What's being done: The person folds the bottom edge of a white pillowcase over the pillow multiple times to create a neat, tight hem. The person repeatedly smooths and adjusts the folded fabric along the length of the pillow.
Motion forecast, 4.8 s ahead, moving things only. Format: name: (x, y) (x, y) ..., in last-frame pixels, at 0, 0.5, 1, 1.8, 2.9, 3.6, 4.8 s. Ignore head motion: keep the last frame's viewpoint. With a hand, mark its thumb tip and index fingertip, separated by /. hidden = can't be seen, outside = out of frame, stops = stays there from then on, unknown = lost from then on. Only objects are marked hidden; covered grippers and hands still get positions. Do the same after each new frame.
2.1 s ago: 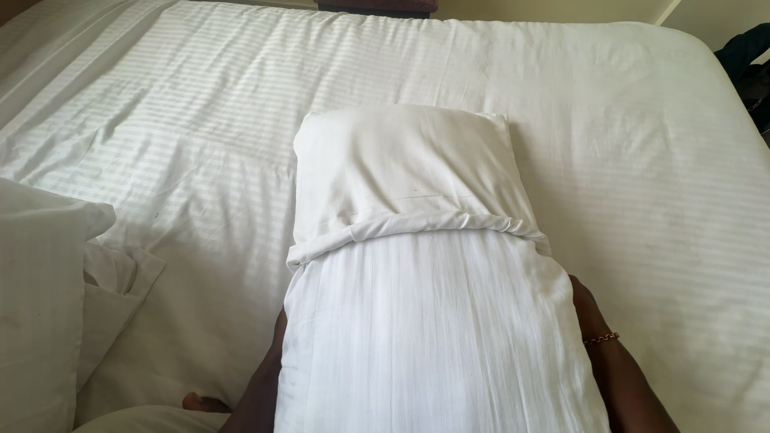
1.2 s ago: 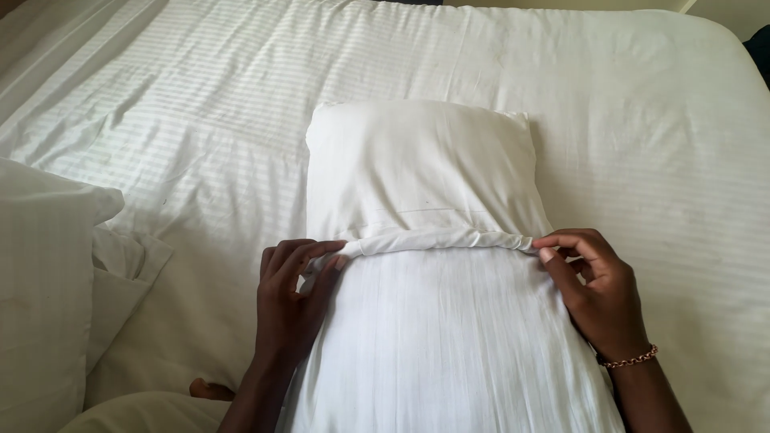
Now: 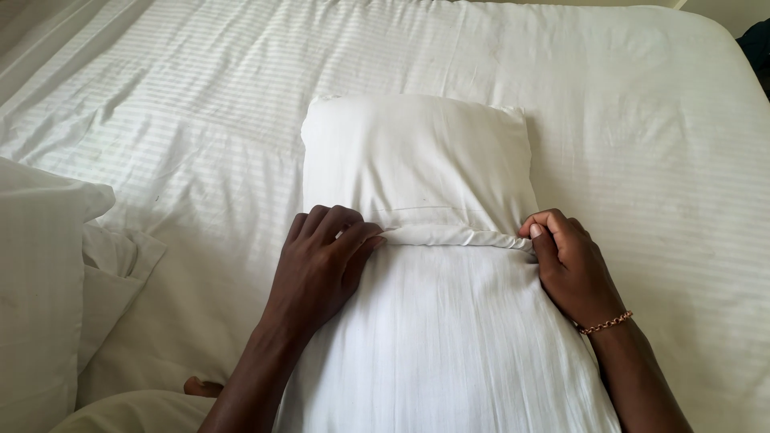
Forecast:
left hand: (382, 248)/(378, 232) (375, 217)/(362, 248) (406, 218)/(398, 221) (420, 227)/(412, 221) (391, 236)/(381, 230) (339, 224)/(337, 246) (325, 224)/(332, 261)
right hand: (535, 228)/(527, 235) (509, 245)/(514, 244) (511, 219)/(519, 219) (484, 213)/(499, 237) (415, 221)/(418, 220) (373, 236)/(381, 236) (540, 246)/(536, 227)

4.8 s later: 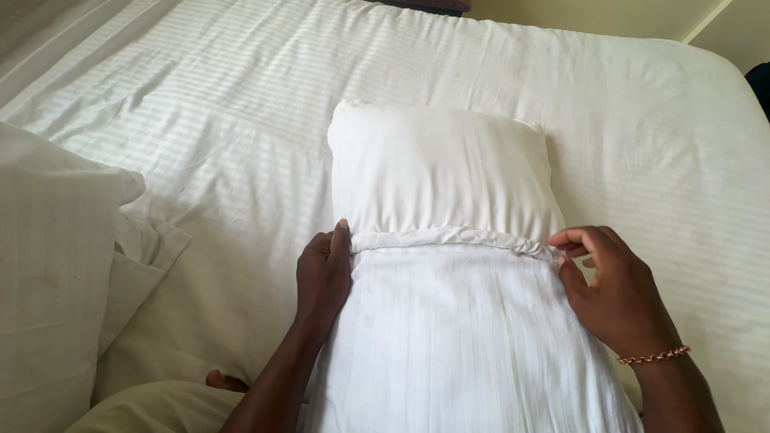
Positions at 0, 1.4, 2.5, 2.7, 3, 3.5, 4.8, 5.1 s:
white pillow in a rolled pillowcase: (455, 274) (433, 271) (435, 274) (430, 271) (434, 269) (576, 242) (349, 238) (347, 243)
left hand: (344, 226)/(349, 263) (532, 259)/(518, 263) (534, 266)/(545, 253) (545, 274)/(543, 267) (540, 262)/(542, 256) (621, 165)/(614, 147) (279, 178)/(286, 208) (296, 220)/(293, 207)
right hand: (560, 263)/(556, 244) (560, 306)/(555, 291) (556, 295)/(539, 290) (556, 299)/(556, 294) (552, 305)/(542, 283) (634, 242)/(638, 204) (361, 212)/(360, 211) (348, 220)/(351, 254)

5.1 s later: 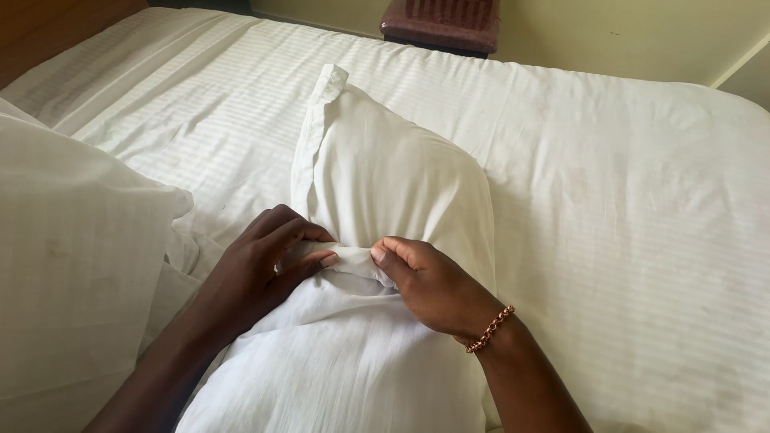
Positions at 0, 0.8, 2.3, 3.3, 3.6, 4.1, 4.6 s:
white pillow in a rolled pillowcase: (371, 274) (362, 288) (373, 293) (370, 290) (373, 292) (404, 297) (408, 294)
left hand: (324, 251)/(321, 238) (343, 249)/(324, 280) (373, 264)/(360, 284) (414, 267)/(401, 278) (409, 236)/(390, 266) (409, 253)/(393, 274) (439, 276)/(435, 263)
right hand: (372, 252)/(374, 284) (371, 282)/(374, 278) (428, 302)/(429, 284) (460, 315)/(457, 286) (475, 282)/(471, 271) (490, 284)/(478, 279) (502, 288)/(499, 273)

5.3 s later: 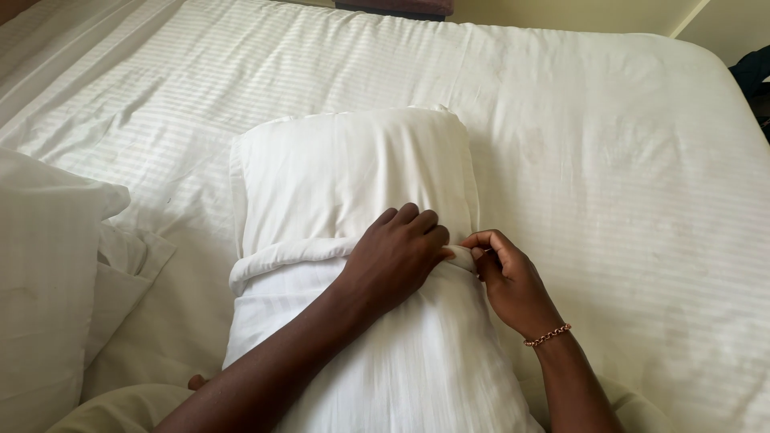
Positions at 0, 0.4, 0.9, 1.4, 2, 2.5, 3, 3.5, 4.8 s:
left hand: (452, 260)/(442, 246) (432, 240)/(420, 243) (438, 247)/(427, 231) (432, 233)/(418, 238) (401, 233)/(396, 239) (389, 242)/(378, 241) (380, 251)/(372, 239) (344, 235)/(342, 242) (266, 261)/(271, 250)
right hand: (475, 252)/(463, 254) (463, 265)/(459, 252) (472, 234)/(453, 234) (460, 249)/(447, 233) (451, 249)/(434, 225) (458, 242)/(448, 238) (424, 241)/(424, 235) (390, 245)/(386, 231) (384, 243)/(390, 241)

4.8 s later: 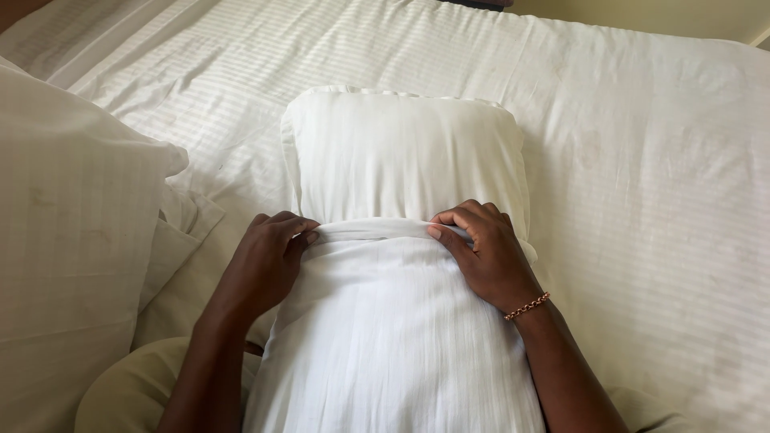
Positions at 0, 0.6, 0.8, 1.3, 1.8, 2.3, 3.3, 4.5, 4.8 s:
left hand: (313, 235)/(317, 225) (294, 238)/(297, 233) (291, 242)/(302, 241) (285, 267)/(295, 245) (290, 251)/(305, 242) (362, 225)/(352, 222) (355, 220)/(345, 220) stops
right hand: (430, 231)/(435, 230) (432, 230)/(435, 228) (433, 231)/(438, 229) (435, 229)/(440, 228) (441, 232)/(448, 222) (450, 232)/(453, 233) (506, 234)/(497, 230) (515, 249)/(524, 240) (520, 248)/(515, 241)

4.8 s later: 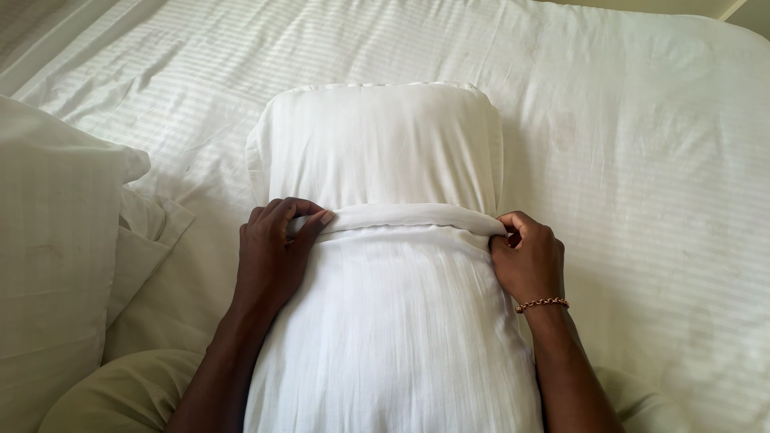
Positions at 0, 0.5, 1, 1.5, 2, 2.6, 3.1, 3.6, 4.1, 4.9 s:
white pillow in a rolled pillowcase: (387, 257) (387, 258) (384, 259) (385, 261) (393, 258) (497, 218) (350, 241) (348, 273) (374, 255) (396, 258)
left hand: (329, 216)/(321, 219) (328, 216)/(321, 218) (327, 214)/(320, 216) (324, 215)/(317, 219) (313, 214)/(254, 218) (308, 211)/(341, 199) (305, 214)/(315, 211) (209, 230)/(222, 231) (275, 251)/(271, 242) (295, 255)/(290, 249)
right hand: (499, 236)/(494, 229) (493, 241)/(503, 231) (496, 236)/(490, 229) (509, 242)/(491, 229) (497, 244)/(485, 232) (569, 218)/(564, 197) (345, 215)/(333, 178) (391, 260)/(382, 234) (477, 252)/(487, 244) (498, 255)/(504, 234)

